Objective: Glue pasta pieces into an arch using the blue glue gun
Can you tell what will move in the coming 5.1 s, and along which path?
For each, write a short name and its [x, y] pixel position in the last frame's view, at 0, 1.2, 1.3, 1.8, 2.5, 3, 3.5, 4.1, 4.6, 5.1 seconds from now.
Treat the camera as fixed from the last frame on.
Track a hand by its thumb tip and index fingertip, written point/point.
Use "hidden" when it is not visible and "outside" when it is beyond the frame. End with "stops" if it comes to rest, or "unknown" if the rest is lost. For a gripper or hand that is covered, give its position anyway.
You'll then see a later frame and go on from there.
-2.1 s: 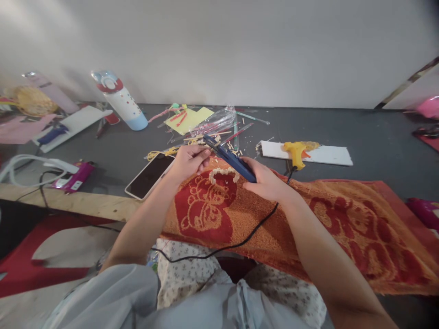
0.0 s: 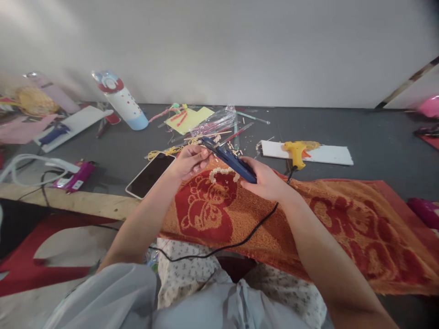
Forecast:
dark blue cutter tool: [229, 160] [229, 160] [228, 160] [228, 162] [231, 156] [232, 158] [230, 162] [229, 164] [233, 165] [246, 163]
thin wooden stick: hidden hidden hidden hidden [203, 154] [206, 154] hidden hidden hidden [219, 155]
left hand: [212, 152]/[210, 160] [217, 150]/[214, 154] [216, 150]/[213, 153] [212, 153]/[209, 155] [212, 152]/[212, 158] [217, 154]/[217, 156] [214, 155]/[216, 147] [214, 152]/[214, 152] [214, 152]/[216, 153] [217, 155]/[224, 149]
right hand: [241, 180]/[235, 162] [236, 180]/[235, 166] [236, 182]/[233, 166] [238, 189]/[230, 163] [239, 180]/[236, 159] [243, 182]/[239, 158] [245, 183]/[235, 159] [243, 183]/[232, 158] [245, 184]/[233, 159] [245, 185]/[244, 167]

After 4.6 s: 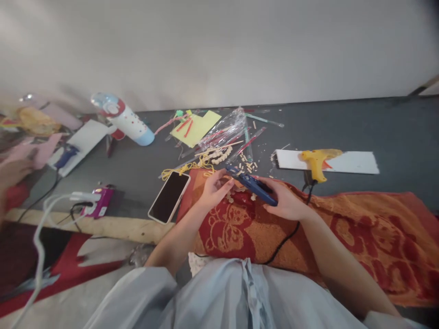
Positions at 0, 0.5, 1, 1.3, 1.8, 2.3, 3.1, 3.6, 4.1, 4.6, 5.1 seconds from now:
dark blue cutter tool: [251, 185] [264, 181] [282, 175] [281, 176] [286, 172] [272, 173] [255, 176] stops
smartphone in a white case: [169, 196] [169, 196] [169, 196] [169, 196] [169, 196] [169, 196] [176, 193] [177, 198] [176, 202] stops
left hand: [235, 181]/[233, 175] [237, 182]/[242, 170] [240, 178]/[246, 167] [244, 180]/[247, 167] [240, 177]/[246, 166] [238, 174]/[242, 167] [181, 199]/[168, 184] [187, 201]/[163, 184] [181, 207]/[169, 189] [181, 214]/[174, 197] [181, 215]/[175, 197]
right hand: [265, 204]/[251, 178] [265, 204]/[262, 183] [274, 204]/[287, 195] [274, 201]/[289, 199] [283, 205]/[294, 197] [271, 204]/[276, 191] [266, 202]/[258, 186] [266, 202]/[258, 184] [265, 201]/[257, 184] [265, 201]/[256, 183] [265, 202]/[258, 187]

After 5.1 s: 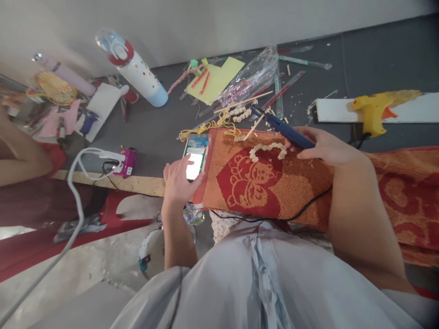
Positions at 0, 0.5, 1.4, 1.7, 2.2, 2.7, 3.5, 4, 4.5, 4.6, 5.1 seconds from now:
thin wooden stick: [254, 127] [255, 128] [254, 128] [253, 128] [253, 128] [254, 128] [253, 128] [259, 120] [262, 116] [262, 116] hidden
left hand: [200, 172]/[192, 156] [196, 177]/[189, 162] [195, 173]/[193, 162] [191, 175]/[190, 163] [190, 176]/[189, 163] [189, 176]/[188, 163] [202, 173]/[207, 166] [253, 130]/[252, 120] [263, 120]/[259, 131] [266, 118]/[262, 125] [268, 122]/[260, 123]
right hand: [295, 156]/[286, 142] [296, 157]/[286, 140] [297, 157]/[286, 139] [296, 157]/[285, 137] [295, 157]/[285, 138] [296, 157]/[287, 138] [295, 157]/[286, 139] [296, 157]/[284, 135] [298, 153]/[285, 134] [297, 154]/[285, 136] [301, 159]/[280, 135]

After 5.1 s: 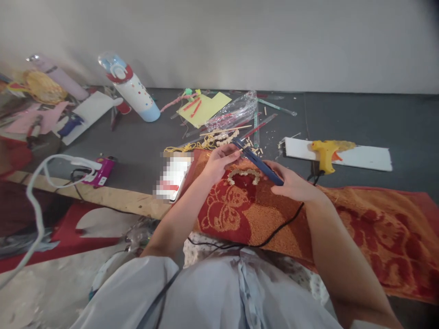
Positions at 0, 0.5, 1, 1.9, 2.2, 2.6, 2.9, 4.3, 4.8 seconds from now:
left hand: [242, 154]/[238, 152] [242, 159]/[236, 154] [254, 162]/[244, 158] [246, 158]/[244, 159] [251, 159]/[246, 162] [247, 159]/[245, 163] [243, 158]/[243, 164] [242, 159]/[240, 168] [254, 164]/[241, 170]
right hand: [272, 188]/[256, 164] [273, 190]/[257, 163] [276, 192]/[262, 166] [276, 186]/[268, 160] [277, 186]/[268, 160] [277, 185]/[267, 165] [277, 184]/[267, 170] stops

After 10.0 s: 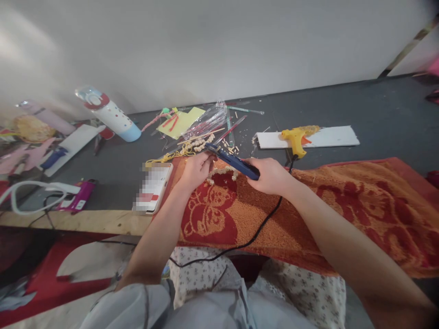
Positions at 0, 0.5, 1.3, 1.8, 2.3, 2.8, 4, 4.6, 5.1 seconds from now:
dark blue cutter tool: [233, 161] [233, 162] [247, 140] [259, 128] [258, 128] [258, 132] [249, 138] [259, 137] [255, 140]
left hand: [210, 159]/[213, 166] [215, 157]/[213, 166] [206, 152]/[210, 157] [228, 157]/[235, 153] [232, 159]/[235, 157] [193, 161]/[195, 158] [190, 167]/[191, 162] [184, 157]/[188, 156] [186, 162]/[188, 163]
right hand: [248, 177]/[238, 164] [250, 176]/[238, 163] [251, 163]/[251, 159] [255, 155]/[258, 149] [254, 156]/[256, 150] [254, 158]/[257, 151] [249, 164]/[250, 157] [252, 146]/[253, 154] [246, 153]/[251, 159]

